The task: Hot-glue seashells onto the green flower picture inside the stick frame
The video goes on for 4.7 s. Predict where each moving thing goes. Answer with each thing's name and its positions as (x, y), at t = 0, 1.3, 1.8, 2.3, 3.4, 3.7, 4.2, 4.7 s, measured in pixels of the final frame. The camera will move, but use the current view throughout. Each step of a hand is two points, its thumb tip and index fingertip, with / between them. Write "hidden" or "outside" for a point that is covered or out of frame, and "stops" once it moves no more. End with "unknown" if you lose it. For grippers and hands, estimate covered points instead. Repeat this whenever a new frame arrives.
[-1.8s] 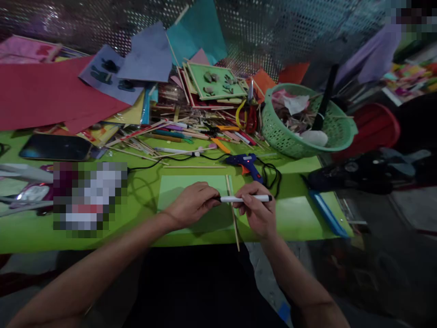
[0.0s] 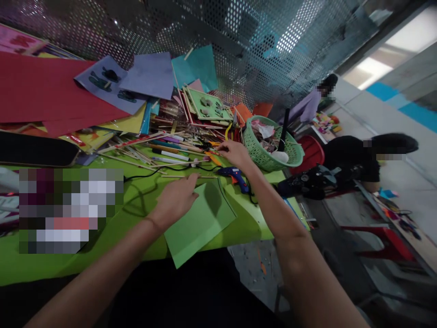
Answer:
light green paper sheet: (198, 219) (191, 215) (192, 199) (196, 195) (197, 199) stops
yellow-handled scissors: (230, 130) (230, 130) (230, 130) hidden (268, 207) stops
left hand: (194, 193)/(197, 183) (185, 183)/(180, 189) (183, 173)/(178, 178) (184, 172)/(179, 178) (183, 173)/(178, 179) stops
right hand: (220, 151)/(217, 150) (248, 181)/(244, 182) (232, 140)/(232, 135) unknown

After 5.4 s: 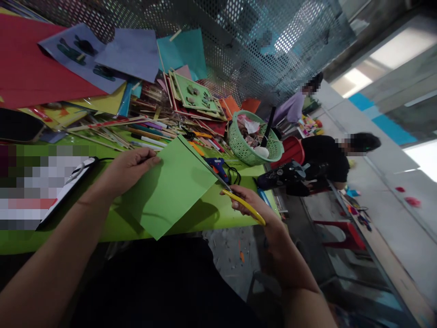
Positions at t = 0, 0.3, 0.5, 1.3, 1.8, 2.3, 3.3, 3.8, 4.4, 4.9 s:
light green paper sheet: (169, 186) (170, 186) (169, 186) (172, 192) (172, 194) (173, 199) (172, 199) (172, 205) stops
yellow-handled scissors: (236, 196) (234, 195) (233, 195) (231, 196) (229, 194) (227, 196) stops
left hand: (160, 159)/(153, 167) (159, 159)/(153, 168) (159, 159)/(153, 168) (164, 164)/(158, 172) (164, 163)/(158, 171) (167, 167)/(161, 175) (167, 167)/(161, 175) (169, 169)/(160, 178) stops
right hand: (227, 205)/(223, 195) (227, 204)/(222, 194) (226, 204)/(222, 194) (226, 205)/(220, 198) (225, 203)/(218, 195) (219, 204)/(217, 195) (215, 201)/(214, 192) (218, 204)/(213, 195) (214, 207)/(210, 193) (213, 204)/(210, 195)

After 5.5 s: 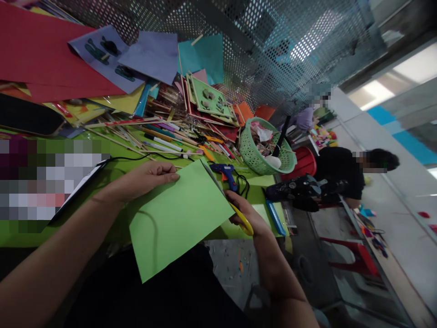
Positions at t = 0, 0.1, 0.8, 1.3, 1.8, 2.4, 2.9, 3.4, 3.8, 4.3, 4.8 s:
light green paper sheet: (180, 216) (179, 216) (180, 216) (178, 220) (169, 229) (175, 213) (177, 192) (176, 206) (190, 201) (188, 201) (184, 208)
yellow-handled scissors: (234, 208) (234, 208) (233, 207) (230, 207) (229, 185) (234, 120) (230, 126) stops
narrow green paper strip: hidden hidden hidden hidden (224, 169) (215, 155) (207, 143) stops
left hand: (183, 177)/(171, 184) (184, 178)/(171, 185) (183, 179)/(174, 185) (184, 181)/(171, 187) (182, 183)/(167, 189) (181, 173)/(169, 181) (174, 163)/(165, 171) (185, 179)/(181, 182) (175, 162)/(177, 157) (166, 166)/(169, 165) (167, 166)/(167, 167)
right hand: (228, 218)/(217, 200) (229, 218)/(217, 199) (223, 211)/(213, 198) (215, 206)/(210, 196) (222, 181)/(221, 169) (233, 123)/(241, 110) (230, 131)/(230, 130) (204, 187)/(205, 180) (218, 201)/(222, 183) (214, 208)/(212, 197) (211, 208)/(207, 201)

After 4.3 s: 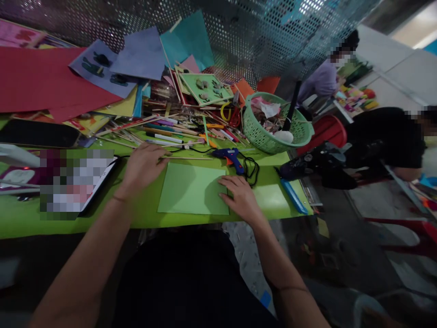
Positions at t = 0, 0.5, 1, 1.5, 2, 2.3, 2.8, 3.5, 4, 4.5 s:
light green paper sheet: (194, 189) (192, 195) (193, 202) (193, 202) (193, 202) (193, 202) (193, 202) (193, 202) (193, 202) (195, 197)
thin wooden stick: (191, 159) (193, 157) (196, 172) (188, 174) (185, 175) (184, 174) (188, 172) (189, 172) (184, 163) (195, 160)
left hand: (168, 158)/(171, 157) (168, 158)/(169, 160) (185, 173)/(185, 175) (172, 198)/(177, 190) (172, 197)/(176, 186) (173, 196)/(177, 179) (173, 196)/(177, 173) (172, 194)/(173, 179) (179, 188)/(180, 177) (184, 177)/(184, 173)
right hand: (221, 193)/(217, 182) (218, 193)/(213, 187) (207, 174)/(204, 171) (202, 173)/(198, 173) (198, 175)/(193, 174) (199, 175)/(193, 174) (228, 157)/(223, 157) (215, 170)/(212, 172) (211, 166)/(210, 167) (222, 154)/(217, 152)

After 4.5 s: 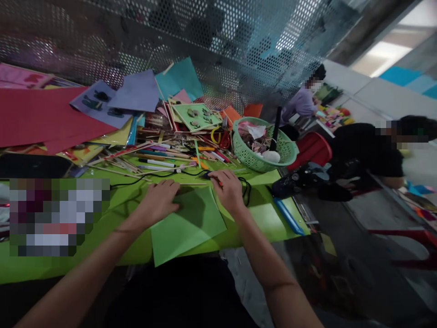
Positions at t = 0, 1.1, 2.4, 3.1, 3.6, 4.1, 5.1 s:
light green paper sheet: (188, 223) (182, 178) (181, 186) stops
yellow-handled scissors: (217, 135) hidden (248, 214) (246, 214) stops
left hand: (176, 203)/(177, 197) (173, 163)/(172, 168) (175, 166)/(176, 171) (175, 170)/(175, 172) stops

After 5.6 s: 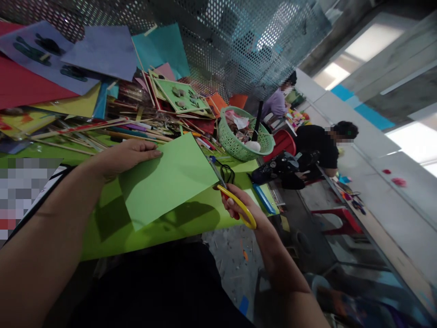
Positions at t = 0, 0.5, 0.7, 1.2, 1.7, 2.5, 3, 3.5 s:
light green paper sheet: (168, 179) (168, 180) (169, 180) (169, 181) (171, 185) (171, 187) (171, 189) (172, 193)
left hand: (165, 155)/(159, 160) (165, 155)/(162, 161) (165, 155)/(163, 160) (165, 156)/(163, 161) (168, 159)/(166, 164) (168, 159)/(164, 167) (169, 161)/(166, 168) (172, 164)/(168, 168)

